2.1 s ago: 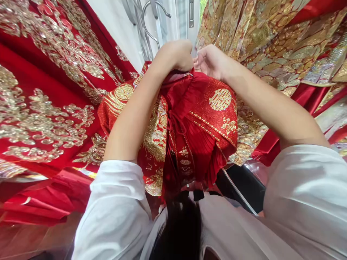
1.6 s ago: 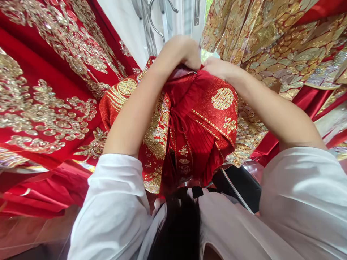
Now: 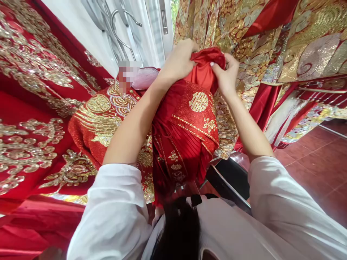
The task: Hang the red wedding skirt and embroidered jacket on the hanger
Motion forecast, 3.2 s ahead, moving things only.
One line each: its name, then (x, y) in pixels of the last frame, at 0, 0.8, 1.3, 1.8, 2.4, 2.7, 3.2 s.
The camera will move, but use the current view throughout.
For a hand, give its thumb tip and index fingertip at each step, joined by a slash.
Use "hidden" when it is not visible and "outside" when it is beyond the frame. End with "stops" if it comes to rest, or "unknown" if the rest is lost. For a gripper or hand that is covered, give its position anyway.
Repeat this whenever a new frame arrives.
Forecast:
red jacket with gold phoenix embroidery: (117, 119) (115, 124) (139, 128) (145, 130) (147, 132) (153, 125) (164, 129)
right hand: (210, 65)/(212, 64) (226, 93)/(229, 85) (246, 91)/(245, 75) (206, 167)/(187, 152) (167, 76)/(170, 80) (167, 59)/(173, 78) (199, 94)/(203, 85)

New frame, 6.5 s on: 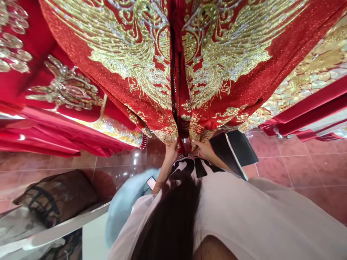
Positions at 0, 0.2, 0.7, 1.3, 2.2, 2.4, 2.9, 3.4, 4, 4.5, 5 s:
red jacket with gold phoenix embroidery: (187, 65) (187, 67) (183, 69) (186, 71) (185, 73) (182, 71) (185, 72) (185, 63) (179, 64) (179, 58) (186, 63)
left hand: (177, 138)/(175, 139) (180, 137)/(175, 135) (183, 135)/(178, 130) (184, 134)/(179, 131) (184, 136)/(180, 132) (182, 137)/(178, 134) (184, 139)/(181, 140) (183, 136)/(181, 135) (184, 131)/(182, 129) (47, 25)/(79, 33) outside
right hand: (191, 141)/(192, 136) (189, 142)/(193, 134) (187, 139)/(190, 133) (187, 136)/(189, 133) (186, 132)/(187, 133) (186, 144)/(187, 148) (183, 138)/(183, 142) (182, 123)/(182, 125) outside/(170, 4) outside outside

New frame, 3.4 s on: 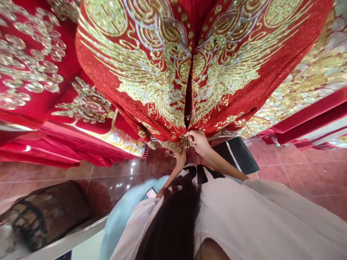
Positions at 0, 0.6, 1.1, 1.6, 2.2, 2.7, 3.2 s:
red jacket with gold phoenix embroidery: (190, 79) (188, 80) (190, 78) (202, 81) (205, 80) (217, 76) (222, 67)
left hand: (187, 145)/(184, 144) (187, 140)/(185, 138) (95, 62)/(113, 64) (106, 32)/(89, 25) outside outside/(114, 8) outside/(112, 7)
right hand: (187, 133)/(187, 136) (195, 43)/(193, 49) (293, 11)/outside outside/(262, 21) outside (201, 37)/(202, 29) (191, 49)/(188, 47)

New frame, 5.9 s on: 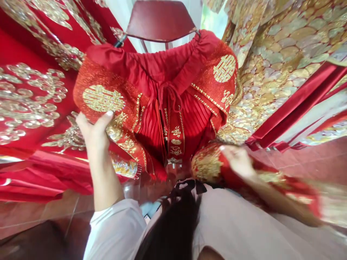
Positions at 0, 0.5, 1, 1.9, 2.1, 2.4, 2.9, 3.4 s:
red jacket with gold phoenix embroidery: (260, 177) (234, 177) (215, 175) stops
red pleated wedding skirt: (163, 108) (163, 100) (171, 111) (177, 108) (175, 109) stops
left hand: (110, 111)/(92, 102) (167, 117)/(165, 116) (186, 168)/(182, 167) (161, 126)/(169, 124) (169, 127)/(174, 126) (166, 127)/(175, 127) (164, 124)/(165, 128) (166, 127)/(167, 131)
right hand: (218, 150)/(217, 151) (194, 169)/(197, 169) (192, 109)/(181, 102) (182, 159)/(189, 150) (187, 152)/(195, 148) (199, 181)/(190, 160) (182, 144)/(178, 146) (174, 126)/(175, 129)

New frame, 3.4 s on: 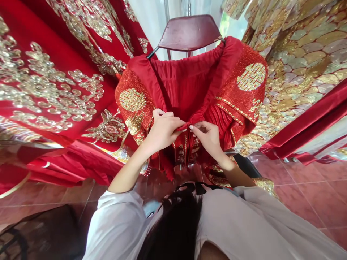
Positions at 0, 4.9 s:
red pleated wedding skirt: (190, 112) (196, 132)
left hand: (182, 128)/(182, 132) (191, 90)/(187, 89)

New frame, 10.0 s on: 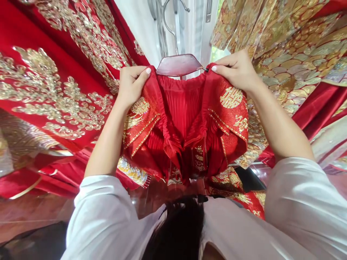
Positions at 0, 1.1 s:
left hand: (153, 70)/(137, 86) (162, 122)/(149, 119)
right hand: (209, 69)/(218, 78) (211, 114)/(217, 112)

